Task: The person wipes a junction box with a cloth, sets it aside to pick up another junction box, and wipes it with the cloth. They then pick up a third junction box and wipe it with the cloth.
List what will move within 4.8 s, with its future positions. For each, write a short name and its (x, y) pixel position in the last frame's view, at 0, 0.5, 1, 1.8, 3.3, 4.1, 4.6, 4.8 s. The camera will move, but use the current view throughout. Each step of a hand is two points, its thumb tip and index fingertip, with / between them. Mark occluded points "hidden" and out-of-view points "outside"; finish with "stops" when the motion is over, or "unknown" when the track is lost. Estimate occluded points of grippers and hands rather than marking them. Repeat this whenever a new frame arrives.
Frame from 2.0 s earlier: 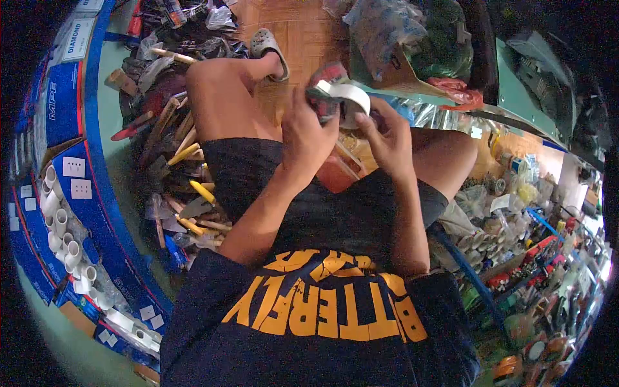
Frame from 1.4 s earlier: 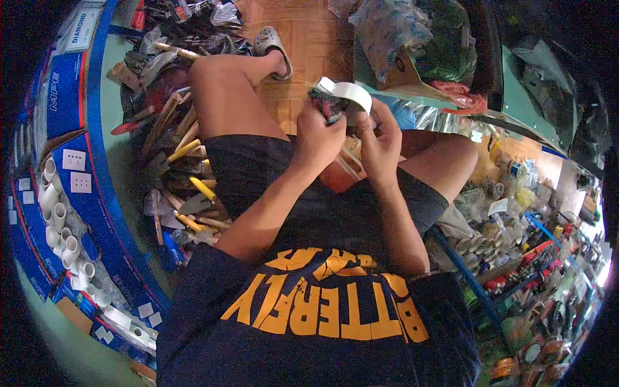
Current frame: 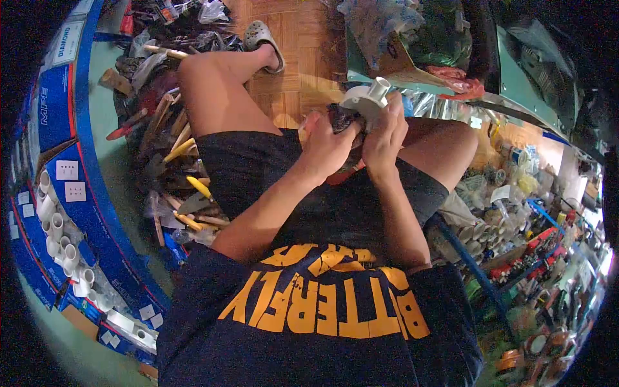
white round junction box: (364, 104) (366, 104) (378, 77) (349, 98) hidden (355, 130) (399, 98) (413, 97)
dark red and green patterned cloth: (342, 120) (332, 116) (328, 107) (332, 111) (371, 93) (368, 68) (375, 134) (377, 129)
left hand: (358, 121)/(355, 121) (347, 128)/(345, 129) (310, 96)/(327, 86) (336, 116)/(334, 101) (388, 154)/(394, 123) (333, 71)/(375, 79) (378, 145)/(386, 147) (364, 130)/(381, 121)
right hand: (395, 101)/(378, 105) (387, 106)/(388, 93) (403, 92)/(381, 76) (349, 101)/(353, 82) (414, 108)/(383, 89) (344, 145)/(356, 107) (381, 107)/(396, 93) (415, 101)/(400, 88)

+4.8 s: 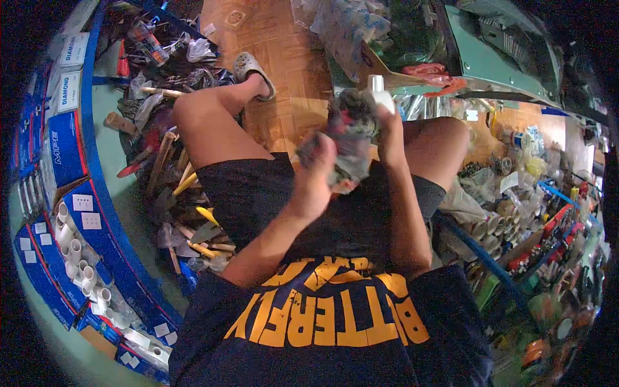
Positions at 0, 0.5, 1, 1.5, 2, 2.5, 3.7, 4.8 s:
white round junction box: (382, 101) (347, 118) (325, 152) (314, 160) (336, 133) hidden (360, 148) (336, 153)
dark red and green patterned cloth: (343, 138) (291, 122) (300, 162) (287, 168) (307, 178) (341, 142) (325, 152) (301, 186)
left hand: (329, 142)/(349, 131) (240, 117)/(281, 84) (296, 130)/(298, 129) (279, 126)/(289, 135) (300, 139)/(302, 136) (344, 161)/(335, 118) (321, 180)/(336, 141) (306, 185)/(311, 151)
right hand: (382, 104)/(370, 95) (351, 130)/(347, 94) (313, 181)/(360, 128) (327, 175)/(319, 151) (336, 135)/(329, 116) (328, 176)/(321, 140) (336, 153)/(352, 108) (325, 163)/(333, 125)

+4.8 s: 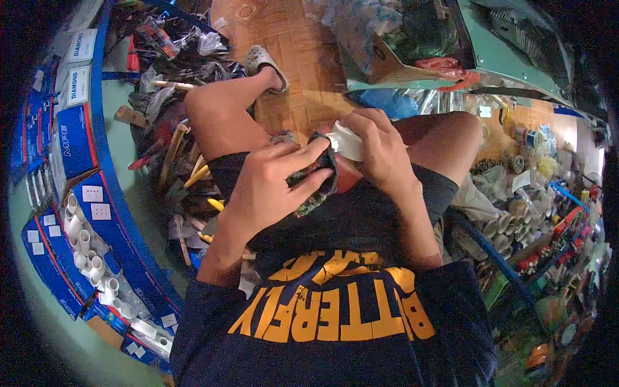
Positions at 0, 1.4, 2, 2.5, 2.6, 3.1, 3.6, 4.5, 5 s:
white round junction box: (349, 144) (344, 132) (338, 138) (338, 140) (336, 140) (334, 152) (332, 165) (344, 155) (365, 125)
dark red and green patterned cloth: (313, 177) (307, 119) (307, 133) (318, 120) (317, 124) (312, 133) (308, 145) (321, 128) (322, 140)
left hand: (318, 176)/(323, 141) (314, 150)/(318, 135) (310, 151)/(302, 145) (329, 185)/(301, 154) (329, 184)/(300, 154) (279, 168)/(276, 117) (287, 173)/(283, 130) (332, 165)/(308, 131) (310, 139)/(319, 134)
right hand: (338, 154)/(346, 116) (339, 147)/(336, 111) (331, 154)/(330, 117) (336, 149)/(336, 120) (337, 151)/(335, 123) (339, 152)/(333, 135) (340, 165)/(327, 145) (348, 166)/(337, 140) (358, 136)/(356, 114)

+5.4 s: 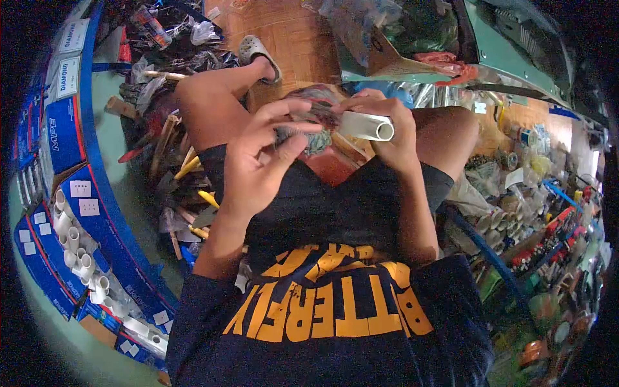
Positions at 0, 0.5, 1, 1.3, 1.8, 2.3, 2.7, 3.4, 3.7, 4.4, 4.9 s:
white round junction box: (365, 127) (349, 127) (348, 132) (357, 120) (351, 128) (347, 134) (347, 135) (342, 137) (341, 140) (361, 169) (367, 176)
dark red and green patterned cloth: (311, 120) (297, 123) (311, 117) (311, 128) (297, 109) (298, 111) (296, 107) (317, 127) (305, 108) (299, 133) (306, 130)
left hand: (301, 135)/(312, 125) (293, 129)/(288, 111) (311, 130)/(309, 122) (292, 112)/(303, 112) (319, 132)/(322, 118) (323, 145)/(323, 132) (315, 148)/(325, 130) (317, 147)/(317, 128) (307, 140)/(313, 119) (310, 143)/(312, 131) (326, 153)/(324, 144)
right hand: (351, 123)/(355, 106) (348, 128)/(343, 114) (343, 136)/(340, 116) (344, 136)/(357, 96) (339, 138)/(340, 94) (338, 139)/(333, 105) (334, 143)/(339, 105) (334, 150)/(340, 111) (333, 152)/(339, 109) (372, 110)/(334, 126) (371, 106)/(337, 147)

